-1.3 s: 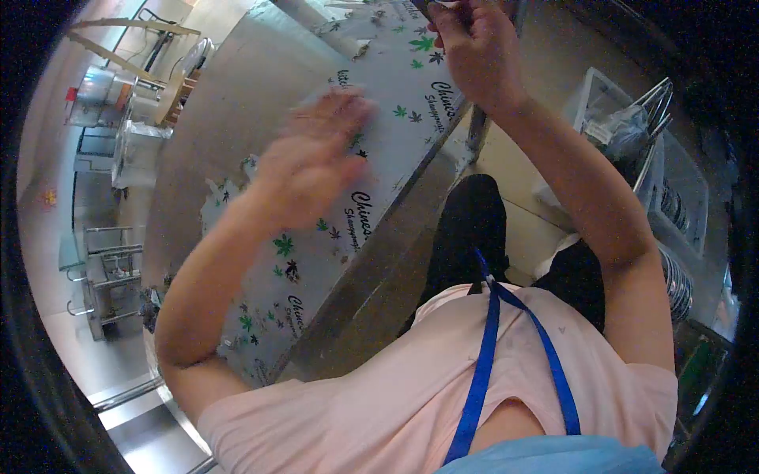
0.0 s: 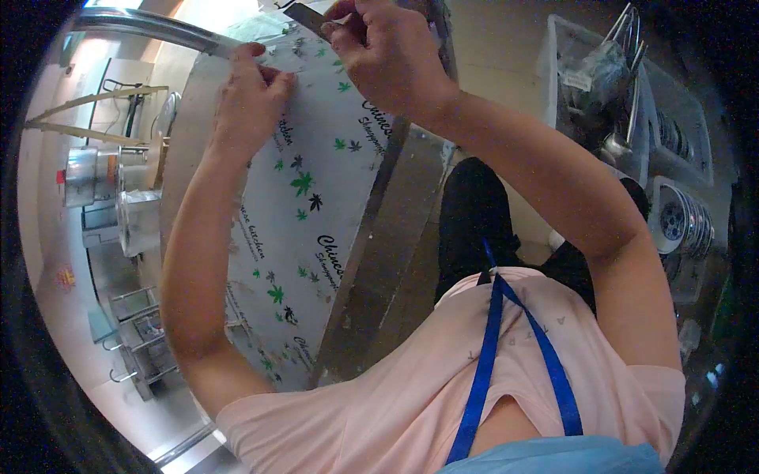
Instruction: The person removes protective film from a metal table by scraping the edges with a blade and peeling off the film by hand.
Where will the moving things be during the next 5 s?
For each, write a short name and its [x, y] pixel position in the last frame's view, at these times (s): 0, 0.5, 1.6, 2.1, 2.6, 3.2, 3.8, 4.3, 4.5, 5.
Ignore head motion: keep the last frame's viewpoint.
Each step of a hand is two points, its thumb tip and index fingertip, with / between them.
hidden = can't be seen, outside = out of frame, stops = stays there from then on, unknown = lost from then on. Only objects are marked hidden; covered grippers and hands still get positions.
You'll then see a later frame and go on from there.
flat metal scraper blade: [310, 18] [315, 17] [306, 35] [324, 59] [307, 63] [305, 64] [279, 64] [293, 76] [295, 84] [297, 84]
small piece of protective film: [282, 62] [297, 65] [279, 66] [289, 73] [271, 93] [265, 99] [230, 194] [215, 264] [220, 243] [216, 256]
left hand: [283, 76]/[262, 52] [298, 60]/[287, 31] [252, 72]/[247, 59] [285, 68]/[283, 55] [261, 97]/[256, 87] [254, 100]/[249, 93] [207, 160]/[210, 155] [223, 261]/[207, 225] [219, 262]/[211, 235] [224, 267]/[202, 242]
right hand: [342, 24]/[346, 15] [352, 24]/[353, 13] [352, 34]/[351, 33] [344, 50]/[349, 45] [330, 53]/[311, 49] [325, 62]/[313, 55] [297, 52]/[308, 49] [315, 64]/[320, 58] [317, 68]/[318, 61] [323, 66]/[314, 61]

